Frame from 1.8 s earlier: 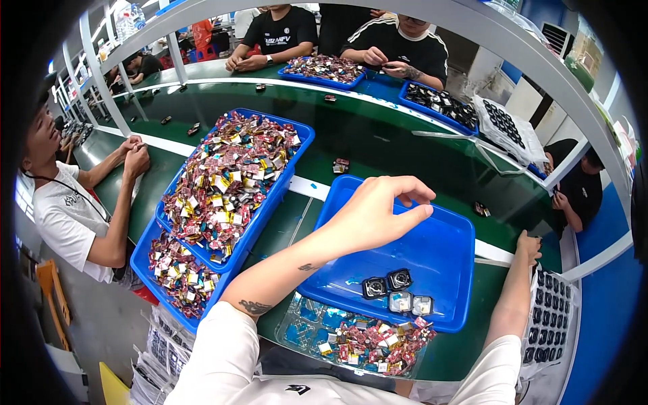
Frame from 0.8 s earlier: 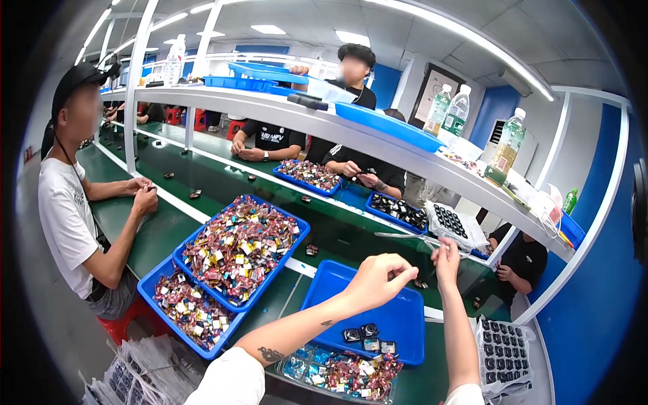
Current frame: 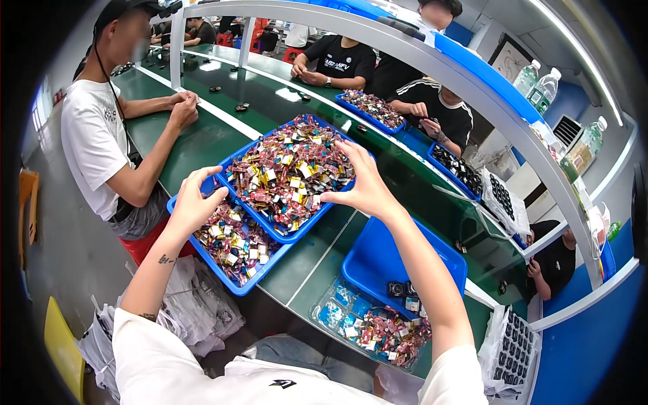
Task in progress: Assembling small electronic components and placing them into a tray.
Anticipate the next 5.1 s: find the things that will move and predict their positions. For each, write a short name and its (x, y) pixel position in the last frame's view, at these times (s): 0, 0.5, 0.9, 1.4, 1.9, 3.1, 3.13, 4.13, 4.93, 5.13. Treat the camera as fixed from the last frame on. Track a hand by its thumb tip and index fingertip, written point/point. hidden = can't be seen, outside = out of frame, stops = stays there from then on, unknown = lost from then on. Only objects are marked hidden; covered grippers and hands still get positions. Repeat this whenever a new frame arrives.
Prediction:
bunch of red circuit boards with batteries: (296, 162) (295, 170) (305, 156) (315, 148) (354, 138) (363, 312) (364, 313) (371, 311) stops
loose red circuit board with battery: hidden hidden hidden hidden (348, 243) (348, 243) (348, 243) (343, 239) (241, 216) hidden
left hand: (223, 192)/(219, 170) (277, 204)/(286, 146) (289, 183)/(303, 130) (289, 176)/(302, 137) (307, 216)/(313, 156) (357, 329)/(374, 291) (357, 329)/(374, 290) (337, 241)/(353, 226) (248, 219)/(251, 205) (296, 251)/(299, 235)
right hand: (325, 199)/(338, 143) (310, 191)/(304, 144) (313, 164)/(307, 138) (331, 154)/(329, 131) (360, 145)/(366, 122) (373, 331)/(379, 299) (374, 333)/(381, 300) (423, 319)/(424, 311) (420, 323)/(425, 315) (421, 324)/(426, 316)

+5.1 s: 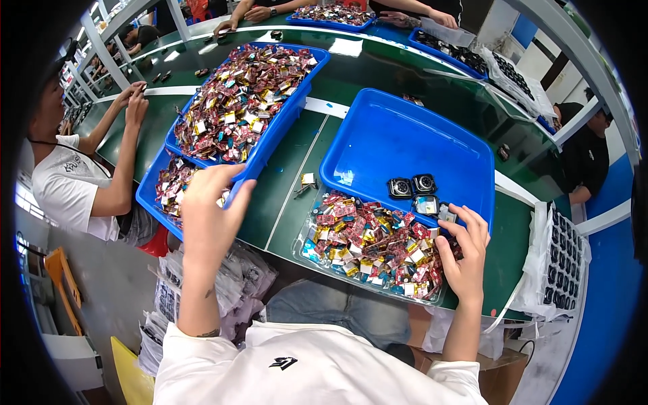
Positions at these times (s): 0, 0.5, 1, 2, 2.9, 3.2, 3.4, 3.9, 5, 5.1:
black molded plastic tray: hidden hidden hidden hidden (537, 306) (519, 308) (493, 311) (440, 272) (475, 173) (475, 173)
thin white wrapping sheet: (554, 263) (554, 263) (554, 263) (567, 263) (558, 270) (542, 268) (518, 259) (459, 220) (466, 121) (464, 122)
batch of black watch cases: (564, 260) (564, 260) (564, 260) (564, 260) (551, 262) (535, 261) (511, 249) (435, 207) (460, 210) (459, 211)
left hand: (244, 185)/(239, 167) (208, 180)/(209, 168) (256, 182)/(256, 174) (559, 273)/(545, 280) (527, 258)/(543, 232) (497, 262)/(516, 228) (445, 260)/(463, 213) (337, 213)/(342, 153) (317, 58)/(321, 64) (319, 56)/(324, 60)
right hand: (439, 238)/(444, 225) (444, 236)/(447, 225) (467, 224)/(471, 216) (563, 292)/(563, 296) (560, 304)/(563, 300) (555, 301)/(565, 295) (547, 294)/(562, 282) (517, 247)/(536, 226) (554, 212)/(565, 205) (555, 209)/(566, 201)

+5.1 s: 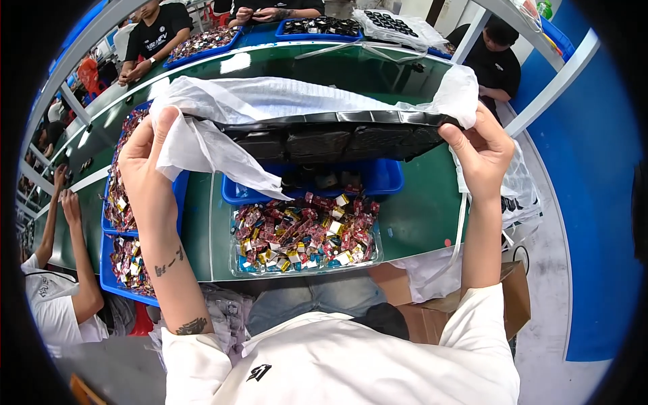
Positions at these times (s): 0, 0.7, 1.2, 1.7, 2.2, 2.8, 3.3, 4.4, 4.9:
black molded plastic tray: (324, 140) (319, 121) (321, 111) (325, 94) (344, 91) (602, 297) (506, 337) (468, 314) (468, 314)
thin white wrapping sheet: (304, 101) (251, 47) (252, 31) (213, 51) (252, 25) (561, 224) (530, 285) (491, 259) (491, 259)
batch of black watch cases: (319, 179) hidden hidden hidden (319, 150) stops
left hand: (169, 115)/(178, 113) (186, 61)/(192, 53) (193, 48)/(206, 51) (198, 16)/(206, 8) (208, 10)/(224, 11) (484, 135)/(499, 138) (487, 263)/(495, 265) (428, 305)/(431, 302) (483, 260)/(489, 253)
right hand: (441, 128)/(452, 115) (444, 76)/(438, 62) (438, 64)/(436, 56) (450, 26)/(439, 15) (457, 36)/(445, 31) (532, 218)/(528, 212) (488, 345)/(486, 340) (492, 232)/(492, 232) (532, 174)/(529, 176)

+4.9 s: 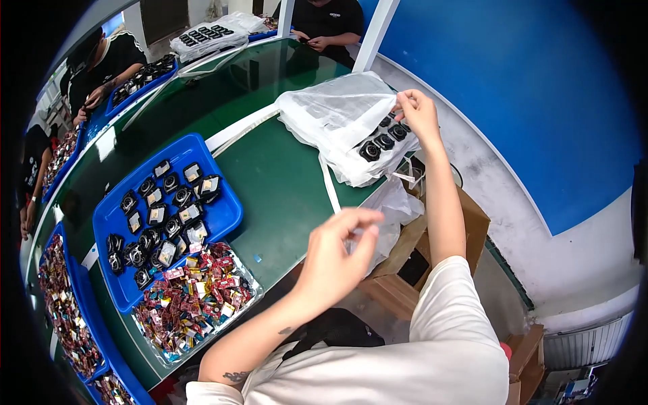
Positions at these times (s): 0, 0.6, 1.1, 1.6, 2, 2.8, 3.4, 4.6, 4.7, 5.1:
thin white wrapping sheet: (344, 119) (384, 112) (382, 111) (397, 109) (390, 99) (378, 98) (366, 90) (241, 69) (203, 98) (141, 225)
batch of black watch cases: (381, 140) (381, 140) (381, 140) (381, 140) hidden hidden (365, 95) (238, 114) (195, 159) (149, 256)
left hand: (373, 231)/(378, 217) (318, 99)/(297, 109) (313, 99)/(303, 92) (314, 110)/(323, 102) (369, 141)/(352, 128) (347, 120)/(347, 113) (323, 103)/(326, 99) (147, 43)/(151, 40) (110, 97)/(114, 94) (114, 160)/(106, 140)
right hand: (399, 96)/(398, 100) (400, 130)/(403, 127) (397, 134)/(398, 129) (394, 153)/(390, 138) (386, 99)/(387, 98) (405, 123)/(412, 99) (404, 85)/(410, 90) outside outside (61, 170)/(71, 144)

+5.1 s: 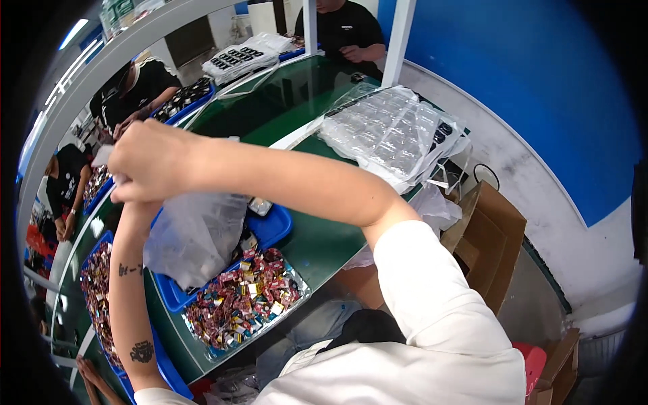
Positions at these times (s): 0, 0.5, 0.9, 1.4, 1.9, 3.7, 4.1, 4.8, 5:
thin white wrapping sheet: (197, 233) (197, 206) (191, 190) (181, 186) (174, 188) (270, 89) (483, 205) hidden hidden
batch of black watch cases: (208, 258) (218, 243) (222, 234) (211, 239) (212, 244) (224, 217) stops
left hand: (173, 176)/(162, 159) (182, 196)/(178, 194) (176, 189)/(173, 184) (167, 131)/(168, 130) (147, 142)/(149, 133) (202, 257)/(175, 215) (290, 355)/(292, 345) unknown
right hand: (125, 183)/(134, 163) (424, 95)/(422, 90) (426, 90)/(431, 84) (255, 226)/(246, 202) (200, 114)/(198, 124) (314, 38)/(299, 13) (465, 217)/(480, 217) (359, 254)/(362, 248) (387, 258)/(391, 253)

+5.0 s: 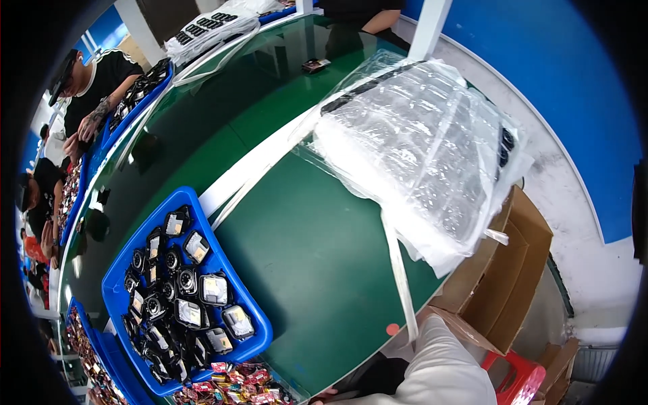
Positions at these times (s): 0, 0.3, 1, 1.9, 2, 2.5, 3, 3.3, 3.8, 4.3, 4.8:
clear molded plastic tray: (413, 150) (413, 150) (539, 208) hidden hidden hidden hidden hidden hidden hidden hidden
thin white wrapping sheet: (418, 159) (418, 159) (418, 159) (431, 141) (427, 125) (445, 148) (441, 135) (444, 118) (424, 118) (417, 122) (440, 101)
batch of black watch cases: (505, 145) (505, 145) (505, 145) (505, 145) (505, 145) hidden hidden hidden (460, 141) (457, 144) (439, 127)
right hand: (390, 265)/(394, 258) (455, 253)/(470, 234) (535, 291)/(538, 283) (505, 79)/(508, 63) (511, 59)/(508, 35) (499, 192)/(493, 168) (472, 197)/(477, 173) (485, 133)/(483, 121) (495, 122)/(495, 117) (491, 112)/(490, 96) (474, 34)/(464, 34)

